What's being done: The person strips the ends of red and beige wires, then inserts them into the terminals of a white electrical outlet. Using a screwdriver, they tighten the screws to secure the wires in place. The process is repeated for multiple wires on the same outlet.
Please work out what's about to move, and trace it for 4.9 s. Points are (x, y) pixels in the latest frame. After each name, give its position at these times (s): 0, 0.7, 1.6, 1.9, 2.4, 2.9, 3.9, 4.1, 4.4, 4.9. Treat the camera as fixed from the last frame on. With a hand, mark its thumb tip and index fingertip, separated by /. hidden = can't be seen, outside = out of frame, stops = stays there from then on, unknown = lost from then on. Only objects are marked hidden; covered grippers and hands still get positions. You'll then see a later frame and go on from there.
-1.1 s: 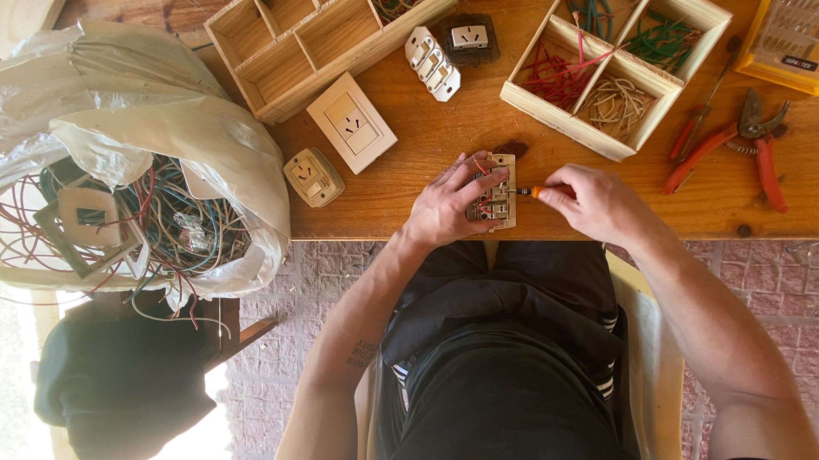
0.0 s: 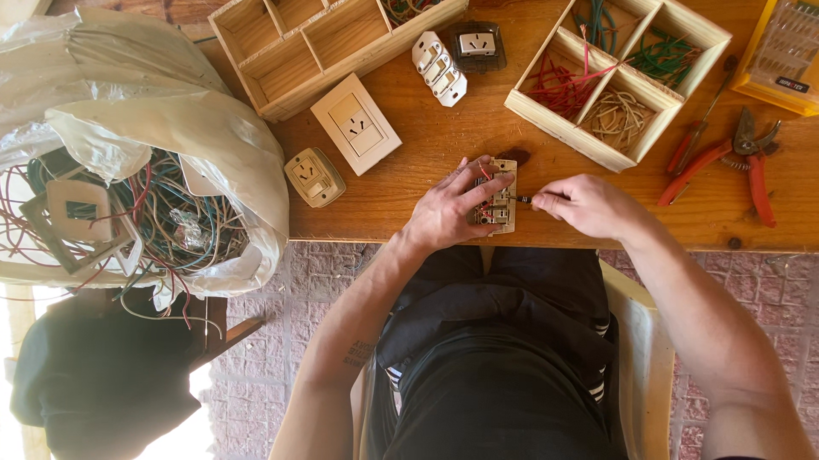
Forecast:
small red-orange screwdriver: (548, 201) (574, 186) (575, 180) stops
short beige wire: hidden hidden hidden hidden hidden hidden hidden (620, 111) (651, 117) (573, 199)
white outlet with exposed terminals: (495, 195) (505, 189) (528, 173) (529, 176) (527, 175) (528, 174) (527, 174) stops
left hand: (499, 228)/(512, 180) (513, 219)/(523, 169) (537, 201)/(549, 139) (538, 200)/(553, 140) (538, 197)/(554, 146) (541, 197)/(556, 145) (539, 197)/(554, 142) (541, 199)/(555, 143) (513, 205)/(516, 141) (567, 220)/(576, 201)
right hand: (537, 192)/(539, 207) (568, 198)/(568, 195) (662, 112)/(657, 111) (624, 125)/(622, 127) (631, 149)/(627, 153) (629, 141)/(623, 140) (642, 146)/(634, 150) (668, 126)/(655, 124) (670, 123)/(674, 115) (587, 199)/(584, 195)

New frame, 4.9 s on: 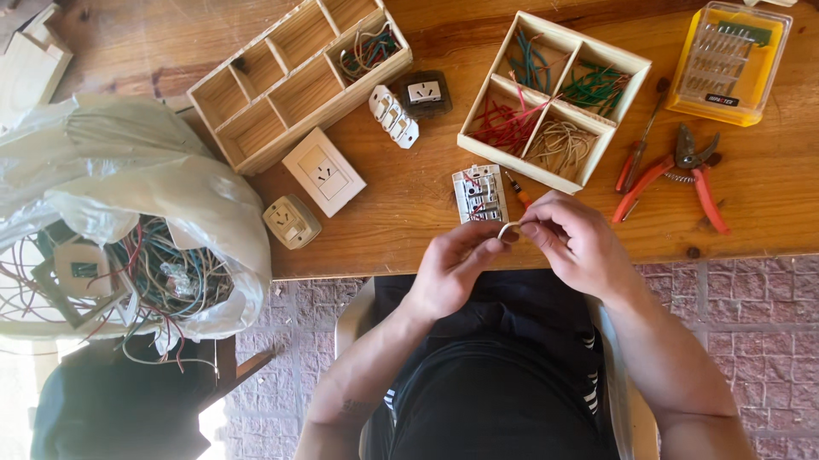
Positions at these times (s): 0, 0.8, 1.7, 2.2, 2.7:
short beige wire: (509, 226) (494, 270) (495, 263) (499, 266) (497, 254)
left hand: (504, 247)/(513, 228) (483, 268)/(491, 275) (490, 268)/(494, 264) (497, 266)/(512, 278) (488, 267)/(494, 267)
right hand: (523, 225)/(520, 222) (510, 262)/(503, 259) (502, 263)/(500, 261) (499, 259)/(496, 258) (515, 247)/(512, 234)

